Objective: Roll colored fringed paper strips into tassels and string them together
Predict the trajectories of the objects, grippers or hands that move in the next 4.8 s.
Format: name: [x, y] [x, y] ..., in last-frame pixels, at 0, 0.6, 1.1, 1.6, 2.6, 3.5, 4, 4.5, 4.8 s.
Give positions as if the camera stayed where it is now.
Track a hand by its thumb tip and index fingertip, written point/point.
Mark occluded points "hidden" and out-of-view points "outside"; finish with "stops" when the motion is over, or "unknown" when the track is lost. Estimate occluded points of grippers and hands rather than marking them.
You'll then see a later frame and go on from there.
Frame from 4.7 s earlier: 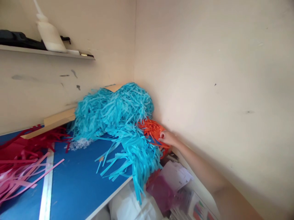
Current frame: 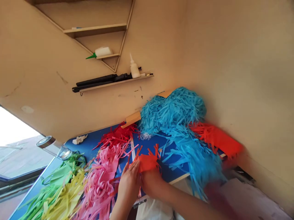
orange fringed paper strip: [147, 163] [155, 168] [153, 172] [153, 170] [153, 165] stops
left hand: [135, 171]/[141, 162] [150, 182]/[156, 171] [143, 176]/[143, 177] [143, 170]/[142, 176] [149, 175]/[151, 174] [145, 168]/[146, 171] [146, 166]/[144, 173] [148, 169]/[150, 169] [147, 166]/[149, 168]

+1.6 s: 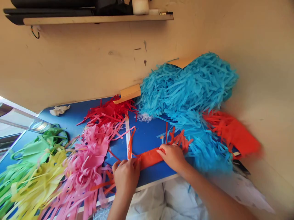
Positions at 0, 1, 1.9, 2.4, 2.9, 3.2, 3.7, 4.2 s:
left hand: [137, 159]/[136, 163] [144, 166]/[147, 164] [140, 158]/[141, 160] [141, 154]/[138, 161] [144, 159]/[146, 159] [143, 155]/[144, 157] [140, 157]/[140, 159] [140, 154]/[139, 158]
right hand: [159, 150]/[161, 151] [161, 158]/[156, 157] [159, 150]/[161, 151] [158, 147]/[163, 150] [158, 151]/[160, 153] [154, 151]/[155, 149] [159, 147]/[161, 148] [159, 146]/[161, 145]

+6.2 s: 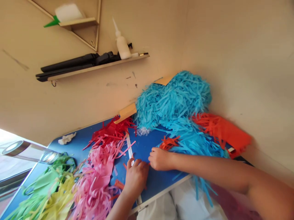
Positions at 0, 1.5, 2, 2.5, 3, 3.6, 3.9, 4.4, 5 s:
orange fringed paper strip: [149, 164] outside [152, 214] [152, 218] outside outside outside outside outside
left hand: [146, 167]/[149, 167] [142, 206]/[146, 207] [147, 200]/[150, 202] [148, 202]/[152, 201] [162, 207]/[167, 207] [162, 209]/[165, 206] [163, 212]/[165, 211] [167, 215]/[170, 218] [170, 218]/[170, 211]
right hand: [152, 162]/[155, 164] [148, 143]/[145, 142] [147, 140]/[148, 137] [150, 160]/[148, 161] [167, 201]/[167, 203] [172, 201]/[169, 204] [174, 202]/[170, 201] [177, 211]/[173, 210] [176, 210]/[174, 211]

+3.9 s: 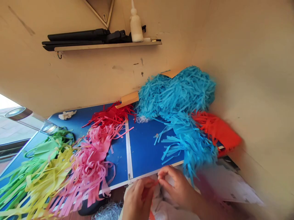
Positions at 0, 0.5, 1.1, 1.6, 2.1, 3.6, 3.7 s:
orange fringed paper strip: [148, 196] [150, 195] [150, 194] [152, 198] [152, 200] [156, 201] [160, 198]
left hand: [151, 186]/[153, 185] [154, 188]/[157, 190] [157, 190]/[158, 185] [158, 190]/[159, 194] [158, 191]/[161, 193] [164, 192]/[166, 195] [166, 191]/[164, 197]
right hand: [162, 179]/[159, 178] [163, 187]/[160, 185] [162, 185]/[160, 186] [162, 188]/[162, 191] [164, 192]/[162, 186] [168, 190]/[168, 195] [170, 191]/[170, 195]

